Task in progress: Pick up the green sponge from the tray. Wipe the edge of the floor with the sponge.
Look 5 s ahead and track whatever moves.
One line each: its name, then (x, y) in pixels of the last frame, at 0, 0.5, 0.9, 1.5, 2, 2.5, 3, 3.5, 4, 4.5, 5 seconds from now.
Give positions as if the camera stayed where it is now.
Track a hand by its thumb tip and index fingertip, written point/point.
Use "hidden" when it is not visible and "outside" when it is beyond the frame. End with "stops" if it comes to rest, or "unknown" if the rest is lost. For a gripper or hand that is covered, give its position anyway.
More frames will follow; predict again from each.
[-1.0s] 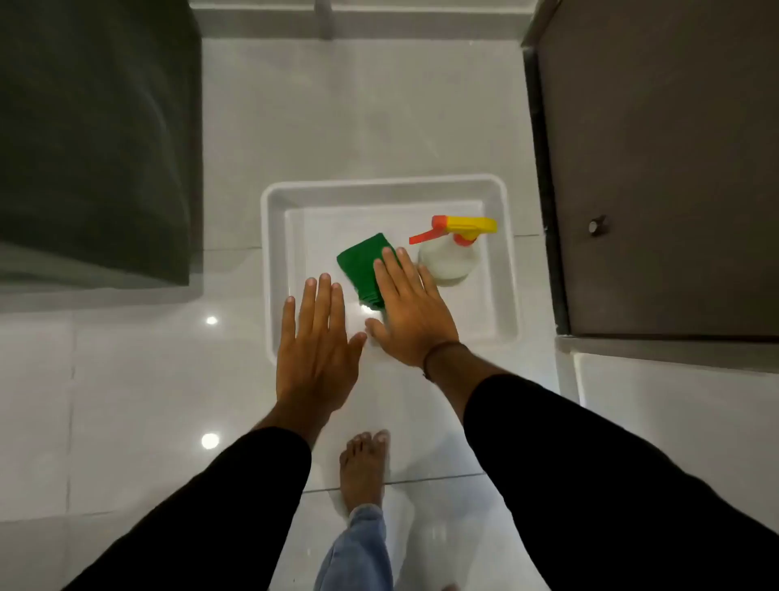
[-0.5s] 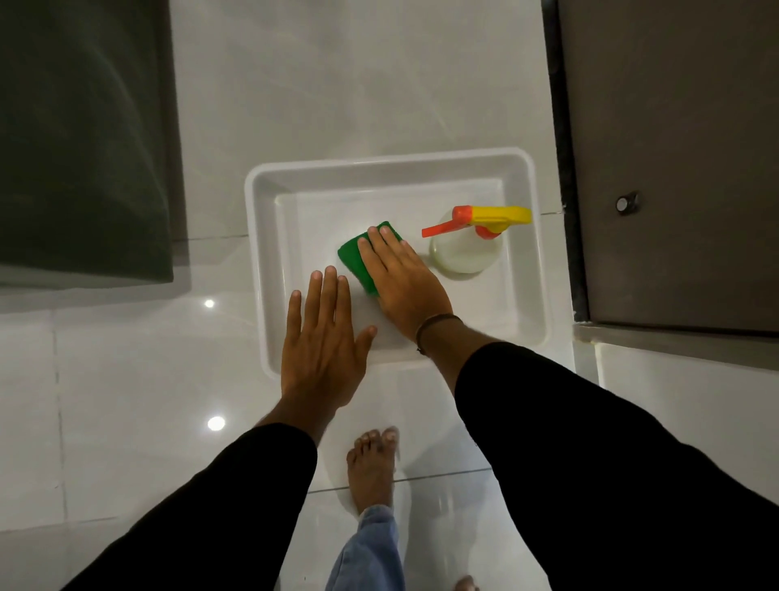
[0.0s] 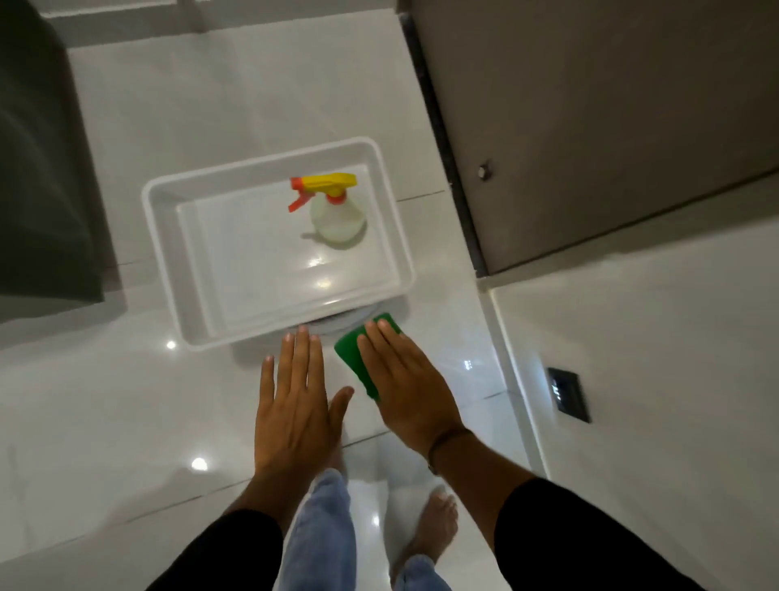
green sponge: (368, 350) (470, 419) (469, 358) (471, 331) (482, 363) (492, 398) (509, 448) (492, 393) (495, 400) (493, 393) (476, 341)
left hand: (348, 379)/(307, 338) (444, 431)/(421, 396) (447, 375)/(436, 346) (436, 372)/(429, 344) stops
right hand: (377, 380)/(371, 332) (468, 440)/(467, 404) (471, 371)/(466, 346) (473, 349)/(472, 323) (486, 379)/(484, 353) (487, 415)/(496, 390) (504, 460)/(511, 439) (487, 401)/(493, 377) (494, 419)/(501, 390) (492, 410)/(496, 383) (478, 357)/(480, 331)

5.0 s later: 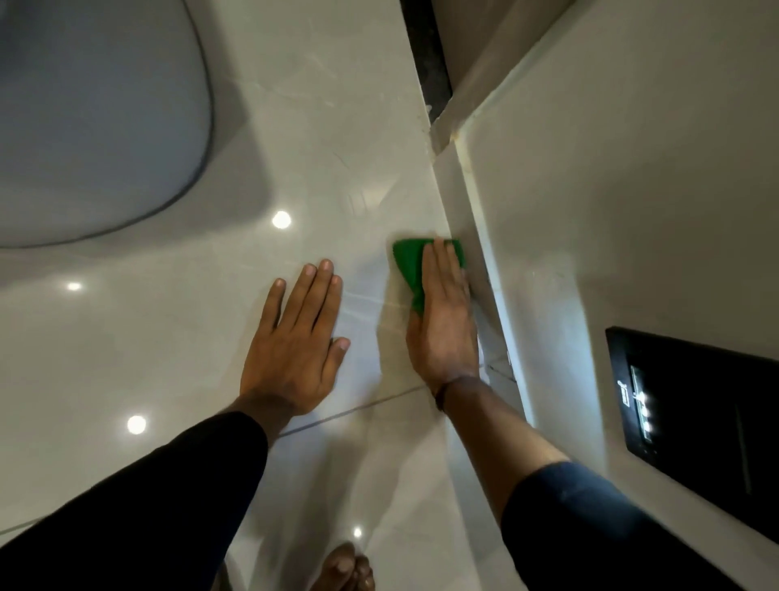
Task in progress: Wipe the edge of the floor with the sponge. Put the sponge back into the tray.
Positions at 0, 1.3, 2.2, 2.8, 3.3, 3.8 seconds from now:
green sponge: (427, 268) (412, 215) (450, 363) (458, 426) hidden hidden
left hand: (338, 336)/(327, 276) (337, 334)/(324, 276) (333, 333)/(322, 277) (275, 422)/(237, 331) unknown
right hand: (432, 303)/(438, 247) (424, 268)/(427, 210) (450, 399)/(462, 347) (476, 476)/(471, 404) unknown

